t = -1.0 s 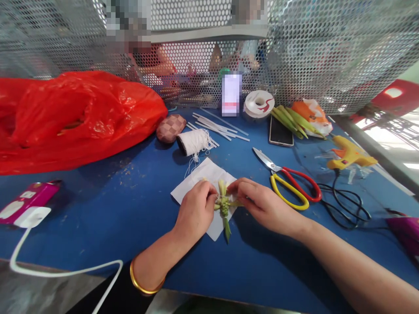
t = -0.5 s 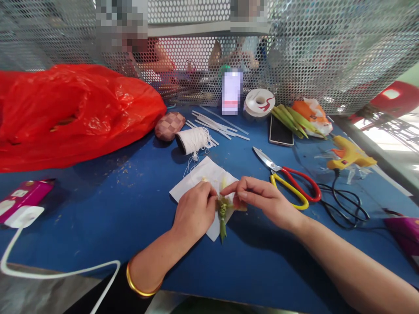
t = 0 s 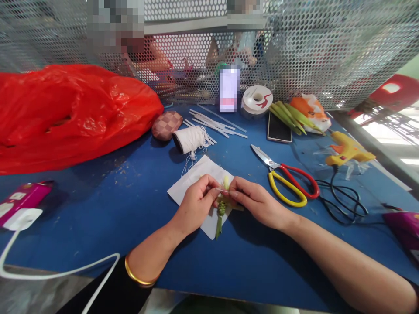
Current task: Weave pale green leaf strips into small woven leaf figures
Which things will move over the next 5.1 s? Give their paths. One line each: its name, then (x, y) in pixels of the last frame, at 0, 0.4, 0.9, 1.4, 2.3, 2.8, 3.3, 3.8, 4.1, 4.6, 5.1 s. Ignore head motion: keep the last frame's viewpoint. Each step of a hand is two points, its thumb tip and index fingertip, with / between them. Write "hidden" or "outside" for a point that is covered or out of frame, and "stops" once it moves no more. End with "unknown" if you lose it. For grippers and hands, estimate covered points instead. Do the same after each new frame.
left hand: (221, 188)/(219, 194) (217, 191)/(218, 196) (225, 193)/(226, 196) (220, 196)/(230, 199) (225, 191)/(230, 195) (225, 196)/(226, 194) (214, 190)/(220, 193) (220, 191)/(224, 193) (217, 191)/(222, 198) stops
right hand: (229, 191)/(237, 200) (229, 193)/(236, 202) (227, 194)/(231, 201) (227, 186)/(228, 193) (228, 187)/(230, 193) (231, 193)/(228, 192) (230, 191)/(221, 180) (228, 192)/(220, 183) (234, 184)/(228, 174) (232, 186)/(230, 190) (230, 187)/(232, 194)

